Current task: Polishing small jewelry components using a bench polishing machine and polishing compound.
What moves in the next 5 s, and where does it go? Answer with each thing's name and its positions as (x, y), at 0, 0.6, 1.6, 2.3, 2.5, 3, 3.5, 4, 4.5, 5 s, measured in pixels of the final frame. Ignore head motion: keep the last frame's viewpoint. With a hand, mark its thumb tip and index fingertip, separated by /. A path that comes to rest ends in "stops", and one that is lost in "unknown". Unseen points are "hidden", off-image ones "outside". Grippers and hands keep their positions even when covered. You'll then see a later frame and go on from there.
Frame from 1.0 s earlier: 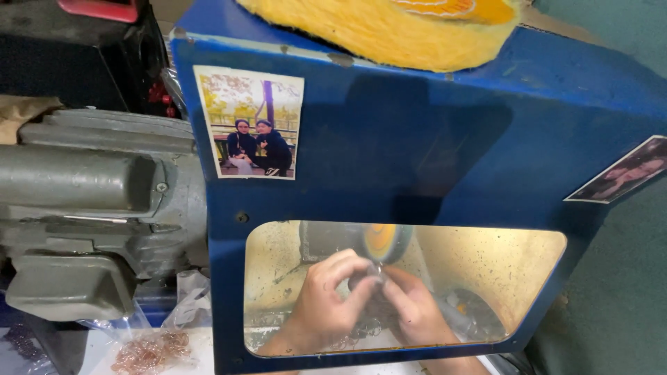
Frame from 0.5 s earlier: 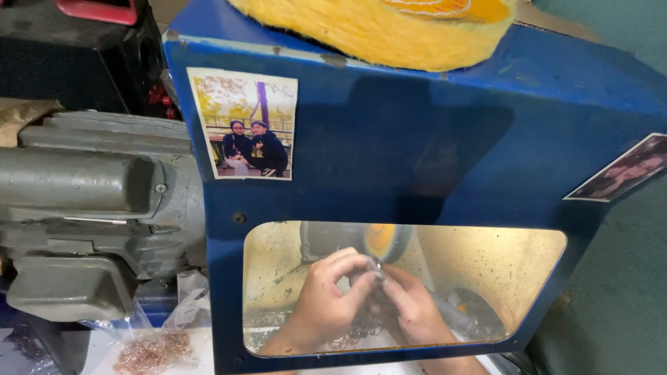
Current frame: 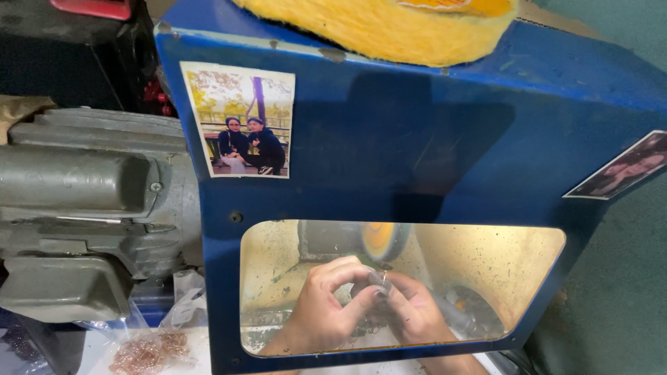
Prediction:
small shiny metal jewelry piece: (384, 280) (369, 263) (373, 265) (379, 274) (377, 273) (371, 262) (369, 264) (371, 271) (368, 256) (373, 263)
left hand: (383, 286)/(381, 291) (370, 262)/(375, 279) (375, 266)/(384, 271) (374, 279)/(373, 285) (375, 280)/(371, 285) (374, 264)/(377, 271) (373, 270)/(367, 278) (369, 274)/(367, 276) (369, 259)/(374, 266) (376, 264)/(375, 267)
right hand: (382, 283)/(362, 288) (378, 267)/(369, 282) (383, 269)/(370, 264) (386, 279)/(382, 273) (385, 279)/(380, 276) (381, 266)/(368, 269) (383, 270)/(371, 265) (381, 275)/(374, 272) (378, 264)/(368, 268) (383, 266)/(373, 264)

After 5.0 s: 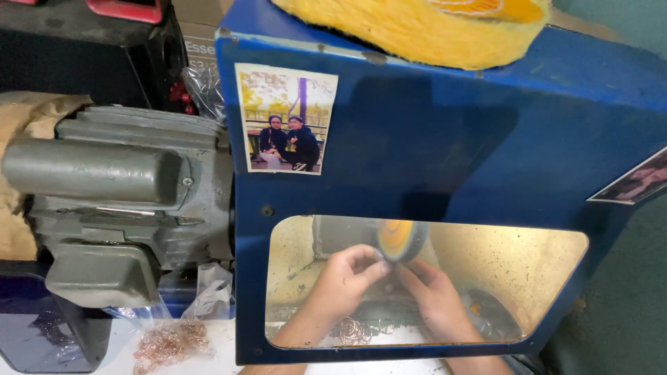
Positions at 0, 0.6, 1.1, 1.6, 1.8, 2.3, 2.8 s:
left hand: (391, 264)/(390, 267) (387, 266)/(389, 269) (386, 271)/(388, 279) (387, 270)/(381, 281) (390, 268)/(388, 279) (394, 275)/(388, 288) (387, 276)/(385, 270)

